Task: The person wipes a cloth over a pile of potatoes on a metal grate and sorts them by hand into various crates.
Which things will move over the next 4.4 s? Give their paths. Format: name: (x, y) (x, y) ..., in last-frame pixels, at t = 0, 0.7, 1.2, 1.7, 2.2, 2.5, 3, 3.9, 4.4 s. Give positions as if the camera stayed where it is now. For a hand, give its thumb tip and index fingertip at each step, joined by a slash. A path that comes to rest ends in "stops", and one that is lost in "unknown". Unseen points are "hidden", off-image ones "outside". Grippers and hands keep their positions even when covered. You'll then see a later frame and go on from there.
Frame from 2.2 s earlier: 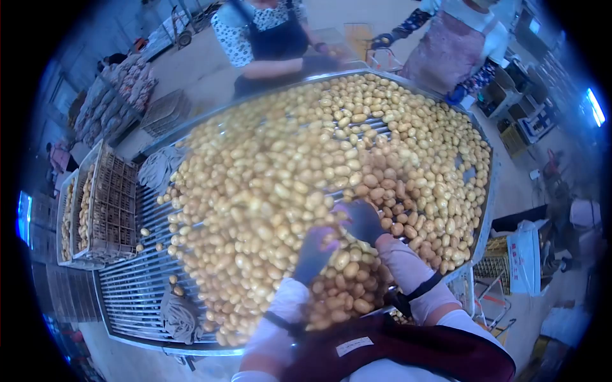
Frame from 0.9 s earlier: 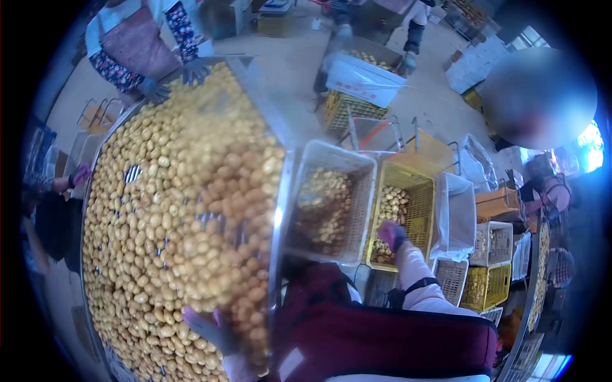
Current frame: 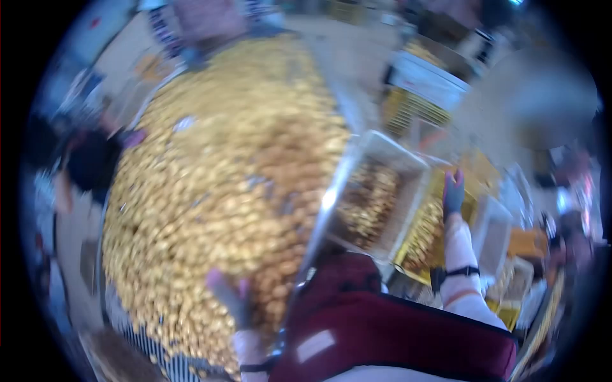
handful of potatoes: hidden hidden hidden (224, 177) (307, 200) (381, 219) (445, 243) hidden hidden
small yellow potato: hidden hidden hidden hidden hidden hidden hidden (227, 194) (386, 189)
left hand: (244, 281)/(218, 271) (251, 273)/(221, 267) (247, 258)/(215, 258) (250, 256)/(216, 254) (247, 257)/(213, 258) (245, 257)/(213, 256) (246, 263)/(214, 259) (253, 267)/(218, 267) (253, 269)/(218, 268)
right hand: (447, 176)/(455, 171) (242, 177)/(229, 161) (218, 206)/(206, 205) (226, 186)/(222, 175) (298, 211)/(296, 195) (385, 198)/(371, 195) (447, 231)/(444, 232) (227, 197)/(225, 193) (383, 186)/(384, 176)

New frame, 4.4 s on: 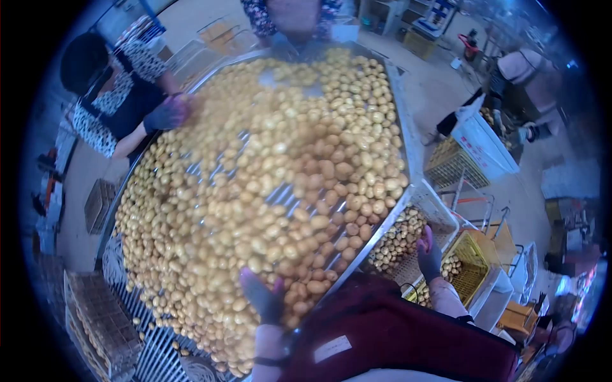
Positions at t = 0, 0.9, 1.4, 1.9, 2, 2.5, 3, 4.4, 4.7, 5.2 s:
handful of yellow potatoes: hidden hidden hidden hidden hidden hidden (253, 254) (253, 254) (292, 256) (366, 242)
left hand: (281, 280)/(247, 270) (281, 242)/(267, 231) (281, 242)/(267, 228) (278, 240)/(258, 226) (278, 240)/(259, 226) (251, 244)/(251, 228) (265, 254)/(251, 248) (262, 252)/(248, 245) (297, 254)/(282, 235) (327, 257)/(310, 230)
right hand: (422, 239)/(425, 230) (311, 150)/(315, 126) (285, 120)/(292, 105) (251, 193)/(244, 180) (263, 195)/(256, 183) (255, 252)/(240, 229) (282, 155)/(273, 141) (276, 184)/(275, 176) (289, 260)/(274, 243) (371, 219)/(354, 224)

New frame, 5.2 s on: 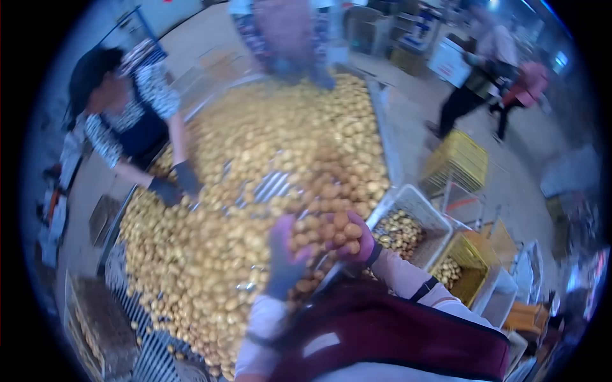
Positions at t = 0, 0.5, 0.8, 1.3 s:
handful of yellow potatoes: (344, 234) (474, 207) hidden hidden
left hand: (308, 248)/(291, 222) (225, 263)/(209, 253) (248, 257)/(232, 242) (261, 254)/(240, 243)
right hand: (348, 212)/(332, 217) (481, 199)/(473, 196) (383, 182)/(386, 170) (309, 206)/(309, 185)

